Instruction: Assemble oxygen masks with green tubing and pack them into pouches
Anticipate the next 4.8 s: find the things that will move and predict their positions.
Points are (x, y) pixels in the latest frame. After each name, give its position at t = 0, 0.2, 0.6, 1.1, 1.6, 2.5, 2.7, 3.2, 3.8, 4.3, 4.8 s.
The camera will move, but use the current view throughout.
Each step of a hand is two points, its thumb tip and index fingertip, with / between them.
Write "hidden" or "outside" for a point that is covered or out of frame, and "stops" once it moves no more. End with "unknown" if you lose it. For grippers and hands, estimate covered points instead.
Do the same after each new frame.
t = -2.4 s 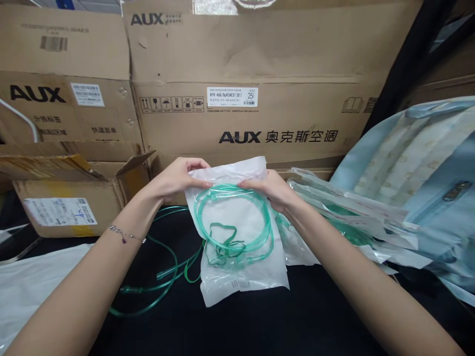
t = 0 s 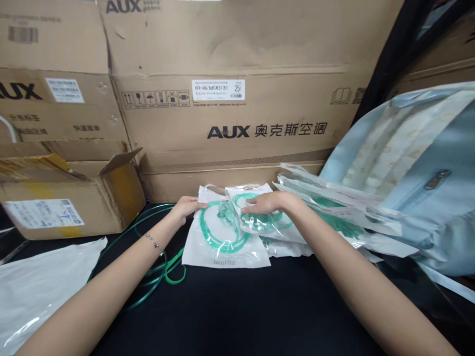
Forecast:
white pouch packed with mask and green tubing: (224, 229) (205, 224) (214, 190) (254, 215) (267, 213) stops
left hand: (212, 205)/(208, 204) (201, 194)/(199, 190) (190, 163)/(193, 156) (238, 197)/(233, 196) (255, 203)/(243, 192) (239, 203)/(243, 204) (226, 216)/(228, 206) (213, 297)/(219, 255) (210, 299)/(220, 254) (213, 299)/(220, 255) (205, 270)/(217, 262)
right hand: (239, 211)/(246, 201) (239, 212)/(246, 204) (251, 150)/(243, 163) (259, 203)/(267, 198) (268, 196)/(269, 193) (253, 188)/(250, 169) (230, 202)/(217, 163) (226, 312)/(212, 273) (229, 323)/(212, 283) (229, 317)/(215, 274) (231, 317)/(215, 274)

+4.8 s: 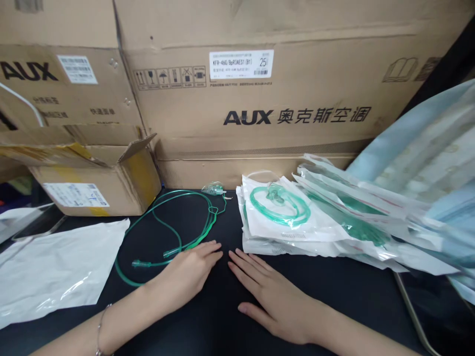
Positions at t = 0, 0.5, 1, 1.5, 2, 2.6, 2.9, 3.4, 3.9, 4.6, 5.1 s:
clear green oxygen mask: (213, 189) (218, 190) (235, 232) (251, 216) (244, 236) (232, 263) (234, 264) (235, 264) (237, 263) (240, 287) (239, 285)
small metal nose clip: (226, 198) (226, 198) (226, 198) (229, 196) (233, 199) (221, 234) (227, 240) (226, 244) (225, 249) (230, 268) (230, 262)
left hand: (218, 261)/(229, 253) (224, 188)/(221, 181) (232, 241)/(245, 223) (230, 195)/(232, 193) (232, 192)/(233, 201) (220, 237)/(222, 229) (225, 243)/(226, 242) (226, 252)/(216, 237) (226, 264)/(222, 246) (232, 285)/(224, 275) (233, 278)/(225, 263)
right hand: (241, 307)/(227, 265) (244, 312)/(228, 272) (245, 261)/(244, 229) (262, 227)/(267, 234) (258, 243)/(268, 252) (233, 266)/(249, 273) (230, 266)/(253, 271) (230, 276)/(254, 279) (232, 277)/(244, 264) (227, 275)/(229, 268) (230, 269)/(228, 257)

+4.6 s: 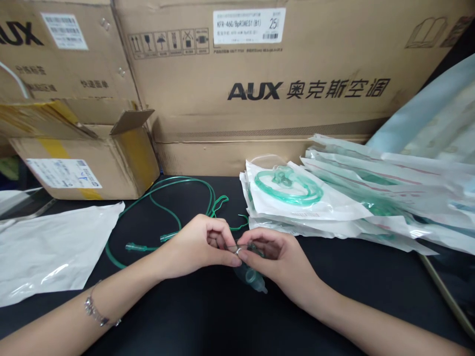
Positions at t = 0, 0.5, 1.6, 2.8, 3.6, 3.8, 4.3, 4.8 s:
clear green oxygen mask: (250, 269) (249, 267) (243, 266) (244, 255) (240, 263) (234, 259) (236, 267) (239, 277)
small metal nose clip: (237, 250) (238, 244) (235, 247) (238, 242) (238, 245) (246, 239) (243, 239) (247, 251)
left hand: (242, 265)/(231, 255) (242, 257)/(232, 242) (239, 258)/(226, 237) (242, 245)/(221, 251) (248, 253)/(238, 234) (242, 237)/(238, 234) (246, 245)/(244, 243) (249, 255)/(243, 244)
right hand: (237, 253)/(239, 246) (240, 246)/(237, 234) (237, 247)/(233, 238) (243, 249)/(237, 229) (248, 245)/(255, 256) (254, 240)/(253, 246) (247, 237)/(245, 242) (248, 258)/(256, 251)

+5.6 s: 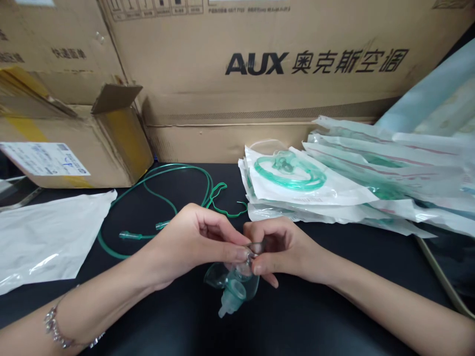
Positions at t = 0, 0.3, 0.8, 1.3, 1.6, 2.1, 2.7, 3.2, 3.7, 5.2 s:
clear green oxygen mask: (235, 279) (241, 271) (234, 263) (244, 260) (241, 262) (242, 260) (247, 271) (252, 264) (244, 260) (234, 244)
small metal nose clip: (249, 256) (245, 248) (245, 243) (245, 241) (245, 244) (250, 242) (250, 244) (251, 242) hidden (247, 230)
left hand: (253, 256)/(247, 251) (249, 251)/(248, 243) (246, 246)/(224, 227) (249, 241)/(227, 233) (247, 243)/(226, 229) (242, 244)/(244, 245) (255, 249)/(250, 252) (254, 248)/(254, 254) (253, 239)/(252, 245) (242, 223)/(234, 230)
right hand: (251, 269)/(262, 263) (246, 259)/(263, 256) (248, 244)/(251, 258) (242, 244)/(261, 252) (248, 245)/(259, 256) (256, 241)/(265, 253) (251, 243)/(275, 254) (252, 244)/(284, 252) (245, 242)/(268, 249) (248, 247)/(241, 227)

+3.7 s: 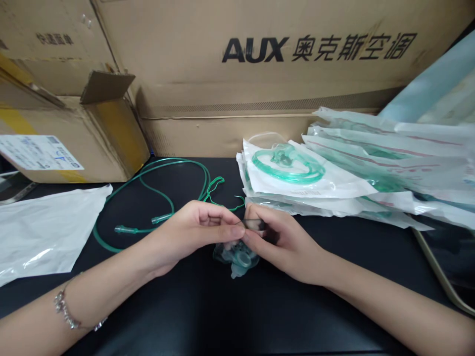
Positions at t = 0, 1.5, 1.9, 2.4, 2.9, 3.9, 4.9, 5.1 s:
clear green oxygen mask: (239, 252) (228, 237) (236, 236) (236, 232) (237, 233) (240, 226) (246, 241) (246, 247)
small metal nose clip: hidden (243, 222) (243, 218) (239, 211) (245, 218) (244, 215) (246, 229) (247, 238)
left hand: (248, 232)/(247, 238) (237, 216)/(229, 223) (237, 215)/(227, 222) (233, 209)/(220, 216) (240, 217)/(215, 222) (236, 216)/(209, 221) (238, 234)/(242, 237) (238, 238)/(247, 242)
right hand: (241, 235)/(263, 241) (243, 239)/(236, 219) (248, 225)/(251, 202) (249, 217)/(244, 219) (249, 221)/(249, 229) (258, 213)/(253, 221) (259, 222)/(249, 229) (260, 231)/(254, 238)

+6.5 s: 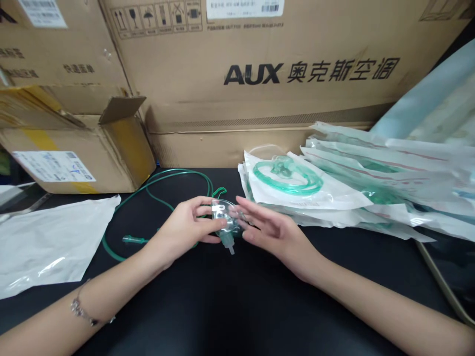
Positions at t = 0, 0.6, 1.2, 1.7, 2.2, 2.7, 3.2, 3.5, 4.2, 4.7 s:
clear green oxygen mask: (228, 221) (229, 211) (228, 203) (228, 203) (228, 203) (228, 203) (224, 204) (221, 204) (211, 190) (208, 216)
small metal nose clip: (218, 210) (225, 198) hidden hidden hidden hidden hidden hidden hidden hidden
green elastic strap: (219, 193) (219, 193) (219, 193) (219, 193) (219, 193) (219, 193) (203, 219) (237, 219) (225, 238) (226, 254)
left hand: (236, 221)/(229, 205) (224, 206)/(222, 198) (222, 262)/(224, 223) unknown
right hand: (242, 236)/(232, 198) (239, 262)/(227, 223) (255, 267)/(232, 241) (253, 268)/(233, 237) (253, 268)/(231, 237) (254, 269)/(234, 244) (206, 222)/(205, 183) (245, 211)/(226, 206) (229, 238)/(224, 236) (234, 242)/(220, 241)

